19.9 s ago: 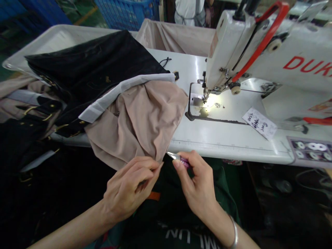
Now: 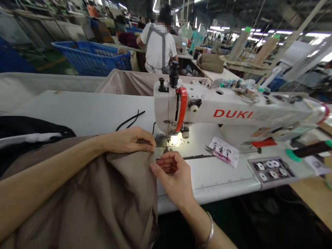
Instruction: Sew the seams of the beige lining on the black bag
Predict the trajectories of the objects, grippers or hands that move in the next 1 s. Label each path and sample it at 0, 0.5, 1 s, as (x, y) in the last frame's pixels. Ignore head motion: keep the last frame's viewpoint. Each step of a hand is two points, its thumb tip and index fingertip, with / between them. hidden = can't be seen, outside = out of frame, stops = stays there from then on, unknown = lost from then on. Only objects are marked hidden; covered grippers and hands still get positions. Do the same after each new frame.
black bag with beige lining: (73, 183) (64, 193) (64, 198)
left hand: (154, 150)/(153, 152) (149, 157)/(150, 157) (147, 157)/(147, 159)
right hand: (152, 167)/(162, 160) (151, 174)/(164, 167) (148, 178)/(156, 172)

